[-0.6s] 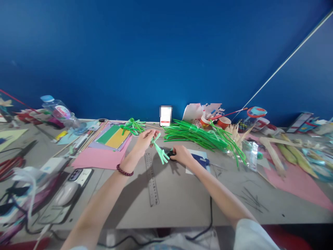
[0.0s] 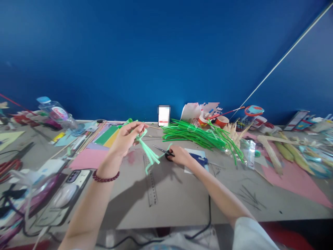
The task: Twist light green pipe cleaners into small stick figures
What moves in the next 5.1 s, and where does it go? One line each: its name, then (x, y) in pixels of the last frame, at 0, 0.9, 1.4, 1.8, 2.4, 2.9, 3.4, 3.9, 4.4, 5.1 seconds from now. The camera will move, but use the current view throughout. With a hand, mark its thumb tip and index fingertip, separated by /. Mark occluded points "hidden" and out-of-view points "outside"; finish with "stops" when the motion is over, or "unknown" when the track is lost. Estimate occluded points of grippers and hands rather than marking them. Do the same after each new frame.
light green pipe cleaner stick figure: (146, 147) (163, 148) (162, 147) (162, 146) (166, 146) (165, 144) (165, 144) (165, 145) (166, 146) (168, 140)
left hand: (146, 126)/(149, 127) (166, 144)/(165, 145) (166, 143)/(165, 143) (165, 141)/(165, 140) (166, 142)/(166, 140) (166, 140)/(165, 138) (167, 140)/(167, 140) (168, 141)/(167, 141) (169, 142)/(167, 143) (165, 137)/(159, 133)
right hand: (169, 157)/(170, 154) (169, 141)/(167, 142) (169, 141)/(168, 144) (170, 139)/(169, 142) (169, 142)/(170, 143) (172, 140)/(171, 140) (172, 142)/(170, 141) (172, 141)/(169, 141) (171, 142)/(169, 142) (175, 139)/(172, 138)

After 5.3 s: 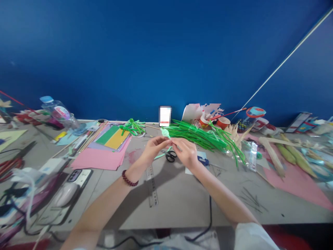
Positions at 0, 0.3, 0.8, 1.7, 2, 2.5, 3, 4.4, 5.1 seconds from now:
light green pipe cleaner stick figure: (166, 135) (163, 134) (170, 139) (171, 141) (169, 141) (169, 144) (169, 142) (170, 138) (174, 136)
left hand: (170, 141)/(170, 141) (167, 138)/(167, 140) (169, 141)/(169, 145) (165, 138)/(166, 137) (164, 137)/(165, 137) (168, 141)/(167, 140) (167, 139)/(170, 142) (165, 143)/(167, 142) (166, 140)/(169, 140)
right hand: (173, 145)/(168, 143) (172, 145)/(166, 141) (174, 139)/(172, 139) (169, 144)/(171, 140) (172, 139)/(173, 134) (172, 142)/(170, 140) (175, 137)/(173, 137) (174, 138)/(173, 135) (178, 134)/(178, 131)

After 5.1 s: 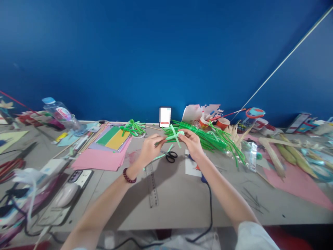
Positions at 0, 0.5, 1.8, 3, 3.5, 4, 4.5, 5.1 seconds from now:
light green pipe cleaner stick figure: (174, 137) (170, 139) (159, 134) (153, 153) stops
light green pipe cleaner length: (157, 158) (157, 158) (157, 161) (172, 170) (180, 167) (183, 164) (180, 168) (186, 163)
left hand: (166, 140)/(169, 140) (168, 143)/(170, 140) (158, 136)/(159, 140) (154, 155)/(153, 159) (156, 158)/(154, 163) unknown
right hand: (178, 134)/(178, 131) (175, 139)/(172, 132) (155, 163)/(155, 165) (162, 177)/(160, 171) (168, 171)/(161, 170) (166, 172)/(167, 173) (165, 176)/(161, 176) (166, 171)/(165, 172)

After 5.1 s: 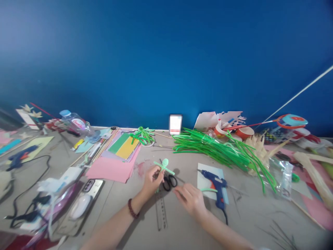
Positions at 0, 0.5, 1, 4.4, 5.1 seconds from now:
light green pipe cleaner stick figure: (163, 168) (169, 157) (178, 156) (112, 231) (175, 148)
light green pipe cleaner length: (199, 190) (196, 182) (189, 163) outside (192, 153)
left hand: (164, 171)/(163, 176) (171, 160)/(172, 164) (180, 159)/(181, 162) (120, 230)/(120, 228) (179, 151)/(179, 156)
right hand: (176, 191)/(174, 191) (183, 174)/(180, 175) (181, 159)/(178, 161) outside (185, 152)/(181, 151)

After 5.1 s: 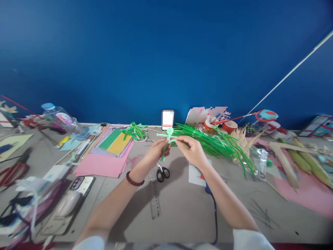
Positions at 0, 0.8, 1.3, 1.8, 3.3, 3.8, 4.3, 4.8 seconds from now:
light green pipe cleaner stick figure: (168, 140) (174, 143) (173, 142) (171, 142) (168, 144) (176, 152) (177, 154) (176, 152)
left hand: (172, 141)/(171, 147) (177, 145)/(177, 145) (176, 144)/(175, 144) (172, 143)/(171, 142) (170, 144)/(167, 146) (177, 151)/(174, 156) (174, 155)/(178, 158) (174, 151)/(175, 154)
right hand: (177, 142)/(173, 142) (180, 141)/(179, 148) (179, 142)/(176, 144) (177, 144)/(173, 145) (175, 144)/(175, 149) (175, 146)/(175, 148) (176, 148)/(176, 150) (178, 145)/(175, 146)

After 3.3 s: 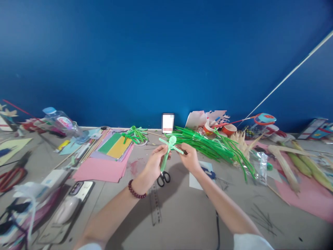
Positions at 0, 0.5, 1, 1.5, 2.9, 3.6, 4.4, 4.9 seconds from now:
light green pipe cleaner stick figure: (169, 148) (177, 156) (178, 158) (177, 155) (176, 149) (175, 150) (174, 152) (172, 155)
light green pipe cleaner length: (184, 150) hidden hidden hidden (179, 124) (172, 126) (171, 128) (159, 157)
left hand: (170, 147)/(167, 150) (178, 155)/(174, 160) (175, 158)/(179, 162) (174, 155)/(176, 157) (171, 150)/(174, 150) (172, 149)/(173, 152) (174, 149)/(172, 154) (170, 153)/(170, 156)

